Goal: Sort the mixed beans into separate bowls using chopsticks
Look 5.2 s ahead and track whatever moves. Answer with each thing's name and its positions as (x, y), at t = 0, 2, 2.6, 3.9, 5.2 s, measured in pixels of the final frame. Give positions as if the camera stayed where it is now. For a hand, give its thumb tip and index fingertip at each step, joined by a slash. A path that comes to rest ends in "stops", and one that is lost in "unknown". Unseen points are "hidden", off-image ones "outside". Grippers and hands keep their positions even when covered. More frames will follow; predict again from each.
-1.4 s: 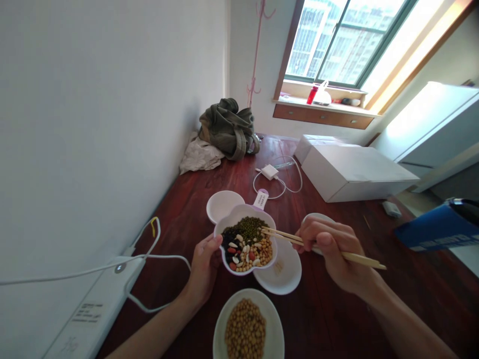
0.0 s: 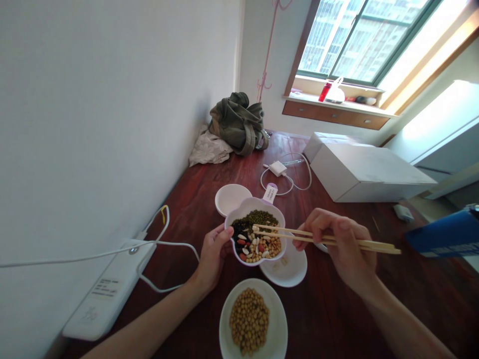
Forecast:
pair of wooden chopsticks: (326, 240) (351, 265) (300, 244) (321, 248) (353, 243)
red-skinned peanut: (241, 241) (241, 241) (241, 241) (238, 231) (267, 233)
right hand: (339, 219)/(312, 245) (417, 260)/(375, 292) (310, 218)/(289, 253) (326, 223)/(309, 257) (382, 212)/(340, 252)

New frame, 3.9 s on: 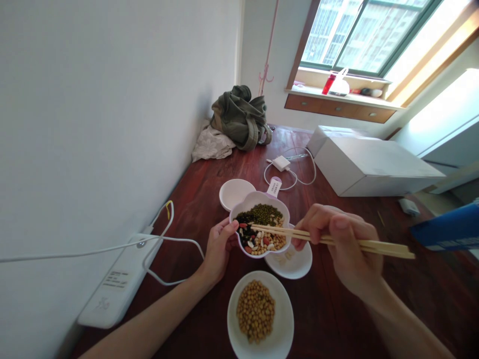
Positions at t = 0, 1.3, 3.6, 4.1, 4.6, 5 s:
pair of wooden chopsticks: (329, 239) (362, 234) hidden hidden hidden (338, 262)
red-skinned peanut: (242, 225) (270, 227) (296, 256) stops
right hand: (335, 215)/(316, 249) (395, 202)/(349, 244) unknown

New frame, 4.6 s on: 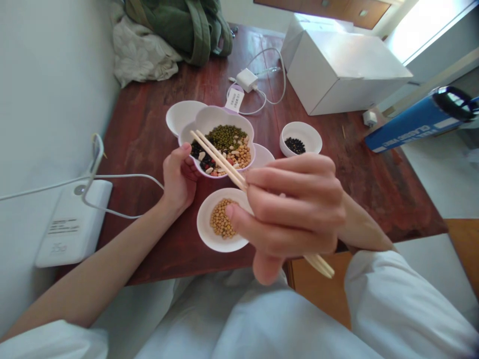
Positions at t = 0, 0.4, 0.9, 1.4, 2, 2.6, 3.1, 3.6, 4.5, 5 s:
pair of wooden chopsticks: hidden (279, 142) (269, 129) (265, 118) (253, 130) (355, 94) (285, 125) (311, 98) (279, 107) (265, 123)

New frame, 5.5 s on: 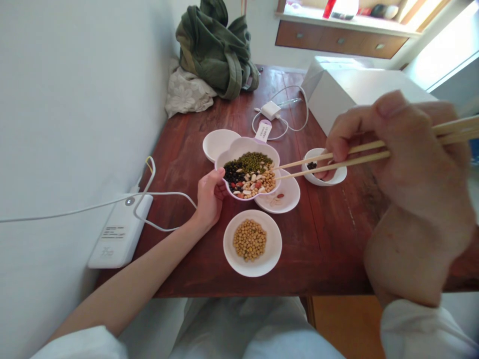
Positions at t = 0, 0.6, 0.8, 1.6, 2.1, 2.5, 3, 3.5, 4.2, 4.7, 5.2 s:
pair of wooden chopsticks: (374, 151) (312, 161) (370, 149) (299, 161) (299, 162) (299, 160) (294, 163) (367, 145) (343, 140) (334, 151) (363, 144)
right hand: (369, 95)/(349, 164) (289, 129)/(286, 179) (372, 86)/(353, 166) (292, 110)/(284, 171) (279, 123)/(282, 175) (286, 114)/(285, 171) (275, 127)/(278, 175) (409, 72)/(357, 156) (313, 99)/(311, 159) (303, 117)/(307, 169) (367, 87)/(346, 154)

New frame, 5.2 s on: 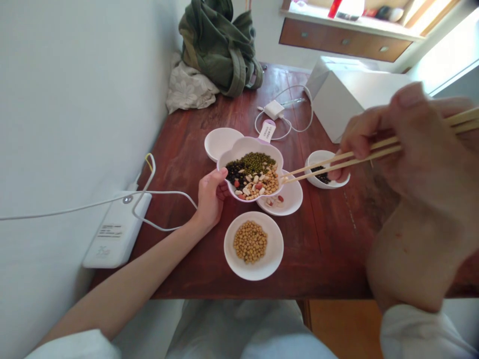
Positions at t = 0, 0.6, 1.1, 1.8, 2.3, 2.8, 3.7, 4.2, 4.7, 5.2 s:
pair of wooden chopsticks: (378, 150) (336, 164) (380, 164) (370, 173) (347, 166) (402, 161) (400, 162) (335, 171) (344, 175) (330, 155)
right hand: (387, 90)/(357, 159) (302, 127)/(306, 177) (354, 127)/(350, 176) (329, 155)/(324, 185) (320, 140)/(320, 184) (433, 103)/(365, 170) (383, 130)/(345, 174) (304, 148)/(311, 186) (316, 147)/(314, 187) (320, 107)/(309, 165)

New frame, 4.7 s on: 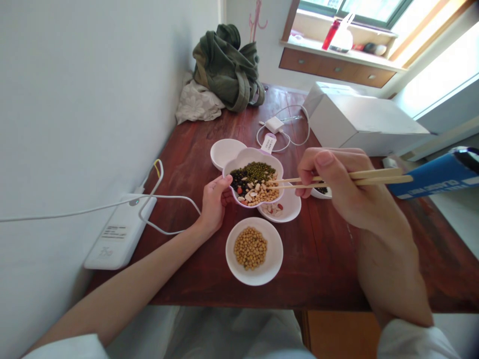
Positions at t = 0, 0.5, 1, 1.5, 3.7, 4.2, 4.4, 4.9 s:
pair of wooden chopsticks: (337, 182) (325, 165) (340, 161) (326, 162) (347, 177) (309, 178) stops
right hand: (313, 157)/(312, 193) (315, 126)/(307, 174) (334, 117)/(319, 169) (323, 119)/(311, 170) (392, 137)/(347, 188) (298, 147)/(289, 191) (301, 146)/(290, 190) (303, 139)/(291, 186)

